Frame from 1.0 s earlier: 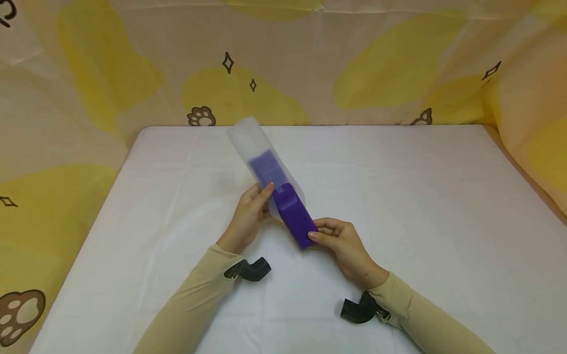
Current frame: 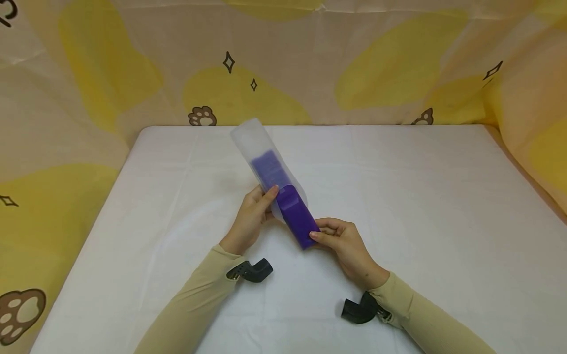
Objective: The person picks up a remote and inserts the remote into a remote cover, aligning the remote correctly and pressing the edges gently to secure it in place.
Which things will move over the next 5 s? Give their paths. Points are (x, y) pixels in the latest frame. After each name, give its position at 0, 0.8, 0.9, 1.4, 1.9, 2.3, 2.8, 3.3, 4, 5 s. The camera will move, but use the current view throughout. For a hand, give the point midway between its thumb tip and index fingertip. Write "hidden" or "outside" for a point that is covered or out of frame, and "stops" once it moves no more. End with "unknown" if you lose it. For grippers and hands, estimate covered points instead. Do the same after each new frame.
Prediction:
translucent remote cover: (269, 169) (272, 171) (272, 171) (273, 172) (272, 173) (272, 173) (273, 173) (274, 173) (275, 174) (278, 176)

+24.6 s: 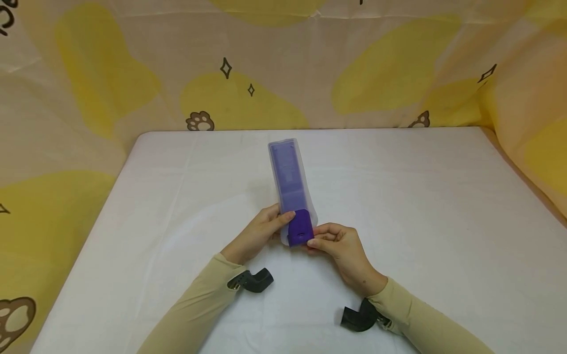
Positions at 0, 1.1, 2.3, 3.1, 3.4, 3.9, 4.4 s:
right hand: (306, 238) (307, 235) (315, 227) stops

